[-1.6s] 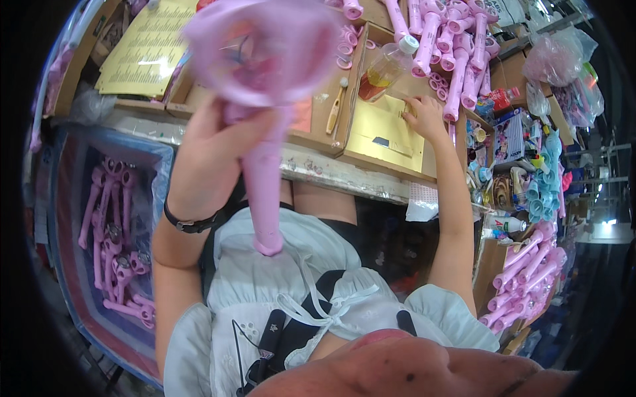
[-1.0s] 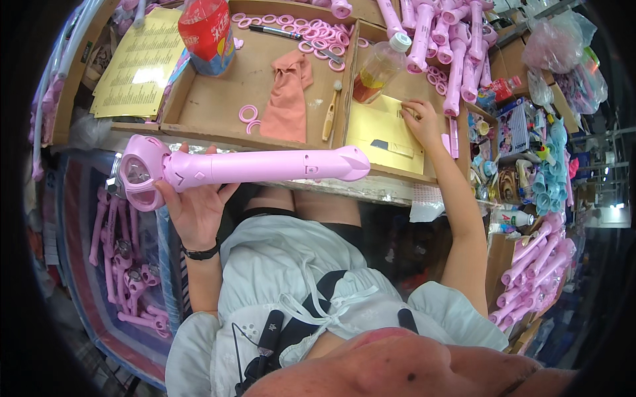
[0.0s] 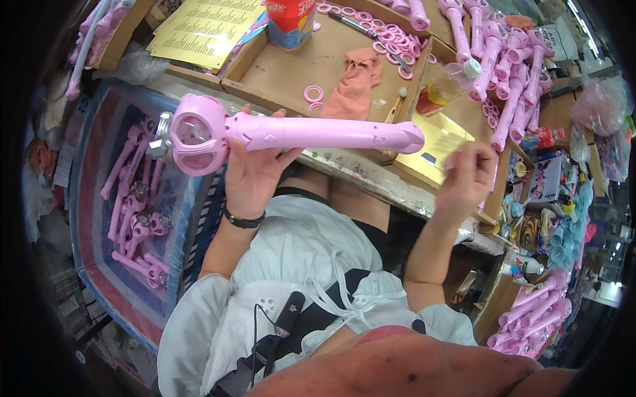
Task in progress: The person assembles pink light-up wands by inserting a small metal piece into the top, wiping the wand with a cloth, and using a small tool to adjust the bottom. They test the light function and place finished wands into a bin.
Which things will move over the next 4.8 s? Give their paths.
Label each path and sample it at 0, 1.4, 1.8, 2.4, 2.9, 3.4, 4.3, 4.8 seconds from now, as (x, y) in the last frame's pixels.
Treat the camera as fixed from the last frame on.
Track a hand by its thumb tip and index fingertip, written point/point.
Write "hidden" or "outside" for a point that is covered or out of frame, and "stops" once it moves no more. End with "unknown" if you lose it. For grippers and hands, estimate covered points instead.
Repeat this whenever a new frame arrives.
pink light-up wand: (283, 133) (283, 140) (273, 137) (355, 66) (331, 104) (327, 110) (324, 131) (462, 2)
small clear printed sticker: hidden (345, 143) (337, 144) (350, 129) (341, 160) (339, 172) hidden hidden
left hand: (226, 139)/(251, 106) (235, 143)/(262, 115) (220, 142)/(245, 108) (344, 113)/(311, 59) (346, 122)/(355, 162) (330, 142)/(346, 124) (265, 83)/(322, 64) (309, 127)/(313, 117)
right hand: (465, 151)/(469, 149) (366, 147)/(374, 144) (391, 146)/(428, 134) (321, 163)/(348, 136) (318, 221)/(311, 190) (317, 218)/(313, 190) (321, 224)/(320, 208) (461, 38)/(452, 40)

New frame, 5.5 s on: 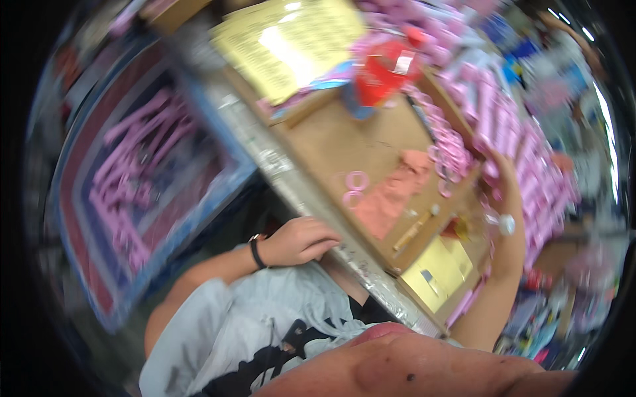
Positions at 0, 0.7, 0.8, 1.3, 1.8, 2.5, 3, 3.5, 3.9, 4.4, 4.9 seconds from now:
pink light-up wand: (116, 227) (116, 227) (116, 227) (113, 180) (113, 190) (99, 203) (240, 331) (289, 235) (302, 257) (304, 238) (293, 195)
salmon-colored cloth: (394, 194) (394, 194) (394, 194) (394, 194) (394, 194) (394, 194) (394, 194) (396, 181) (303, 222) (306, 252) (317, 296)
left hand: (334, 245)/(338, 240) (169, 213)/(164, 208) (156, 200)/(151, 195) (134, 179)/(134, 181) (100, 200)/(97, 196) unknown
right hand: (492, 151)/(489, 153) (341, 197)/(345, 174) (213, 222)/(201, 210) (174, 234)/(183, 226) (168, 228)/(181, 223) (173, 187)/(148, 158) (273, 275)/(285, 259) (419, 160)/(422, 151) (289, 230)/(316, 205) (287, 278)/(293, 251) (304, 309)/(309, 274)

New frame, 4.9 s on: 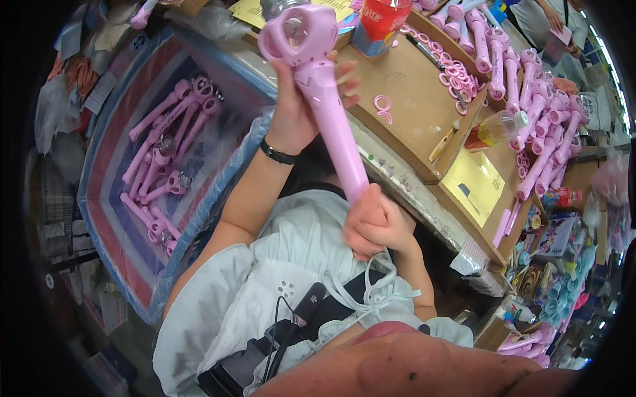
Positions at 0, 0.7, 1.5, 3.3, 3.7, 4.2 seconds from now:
pink light-up wand: (329, 114) (347, 139) (335, 112) (317, 104) (348, 163) (357, 175)
salmon-colored cloth: (366, 216) (367, 178) (366, 175) (376, 186) (397, 160) (444, 156)
left hand: (267, 63)/(334, 54) (302, 67)/(363, 84) (283, 51)/(341, 58) (270, 48)/(328, 42) (358, 100)/(381, 128) (360, 122)/(391, 166)
right hand: (356, 224)/(354, 191) (366, 154)/(334, 169) (372, 154)/(350, 164) (386, 177)/(373, 160) (386, 155)/(412, 133) (440, 158)/(443, 129)

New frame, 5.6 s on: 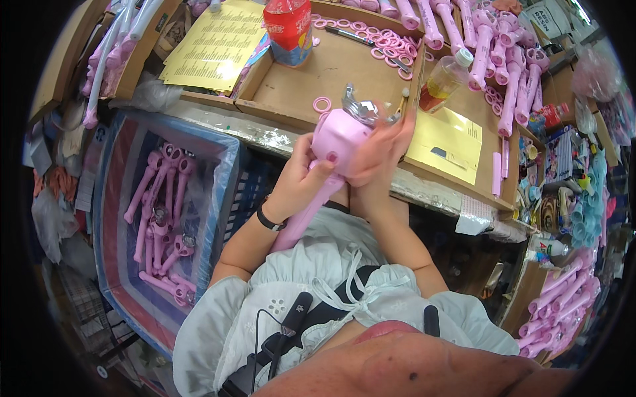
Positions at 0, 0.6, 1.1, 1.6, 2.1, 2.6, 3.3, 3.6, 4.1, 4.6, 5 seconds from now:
pink light-up wand: (320, 189) (319, 188) (317, 191) (316, 190) (292, 186) (250, 144) (253, 140) (259, 131) (246, 124) (253, 138) (259, 136)
salmon-colored cloth: (380, 147) (394, 142) (397, 142) (393, 152) (433, 93) (347, 96) stops
small blade with yellow taped handle: (448, 157) (448, 157) (448, 157) (448, 157) (448, 157) (448, 157) (452, 157) (459, 151) (361, 176) (359, 198) (355, 195)
left hand: (330, 160)/(326, 135) (321, 150)/(324, 127) (325, 155)/(326, 131) (294, 132)/(359, 165) (261, 120)/(329, 133) (172, 145)/(212, 93) (245, 120)/(256, 112) (262, 116)/(261, 111) (248, 126)/(248, 106) (235, 123)/(248, 100) (246, 121)/(257, 102)
right hand: (365, 137)/(401, 106) (396, 134)/(402, 105) (377, 131)/(386, 109) (371, 146)/(375, 127) (416, 84)/(413, 68) (339, 191)/(341, 162) (455, 161)/(463, 155) (457, 155)/(453, 148) (336, 204)/(340, 172) (325, 234)/(345, 184) (330, 221)/(342, 184)

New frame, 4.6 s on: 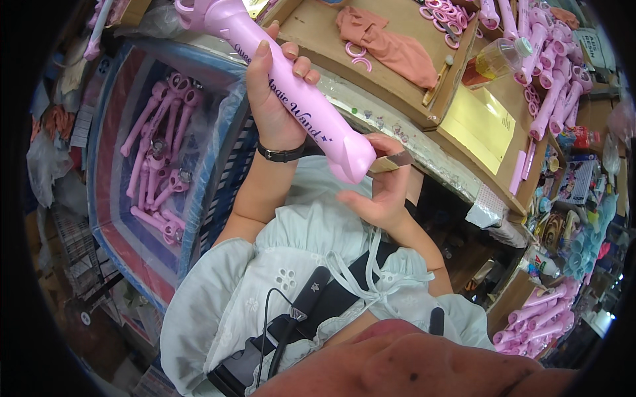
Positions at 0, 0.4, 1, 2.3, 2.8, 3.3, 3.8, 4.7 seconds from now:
pink light-up wand: (273, 69) (281, 68) (285, 70) (288, 72) (290, 71) (301, 70) (297, 63) (292, 64)
small blade with yellow taped handle: (389, 163) (384, 158) (371, 173) (378, 164) (375, 172) (376, 161) (381, 161) (371, 157)
left hand: (254, 49)/(275, 26) (269, 48)/(286, 30) (280, 47)/(285, 52) (285, 49)/(291, 50) (288, 48)/(295, 50) (307, 46)/(303, 48) (313, 55)/(289, 30) (312, 60)/(274, 30)
right hand: (338, 194)/(373, 141) (347, 181)/(368, 140) (362, 183)/(367, 172) (371, 174)/(376, 168) (371, 171)/(376, 165) (372, 173)/(376, 165) (374, 167)/(380, 161) (364, 164)/(370, 161)

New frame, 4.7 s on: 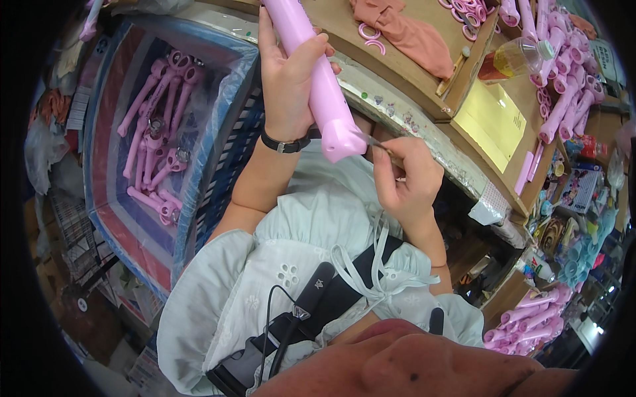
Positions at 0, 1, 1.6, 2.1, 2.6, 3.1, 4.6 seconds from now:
pink light-up wand: (301, 42) (291, 42) (290, 48) (286, 48) (291, 51) (301, 51) (287, 54)
small blade with yellow taped handle: (386, 149) (391, 142) (382, 152) (378, 159) (401, 145) (372, 158) (342, 149)
left hand: (325, 39)/(284, 5) (315, 34)/(278, 3) (309, 38)/(277, 3) (307, 38)/(275, 6) (307, 40)/(280, 9) (318, 41)/(297, 14) (301, 72)/(316, 79)
right hand: (374, 154)/(380, 151) (379, 153)/(385, 150) (380, 162)/(387, 158) (381, 160)/(388, 157) (396, 153)/(403, 149) (375, 164)/(381, 158) (364, 149)/(351, 140)

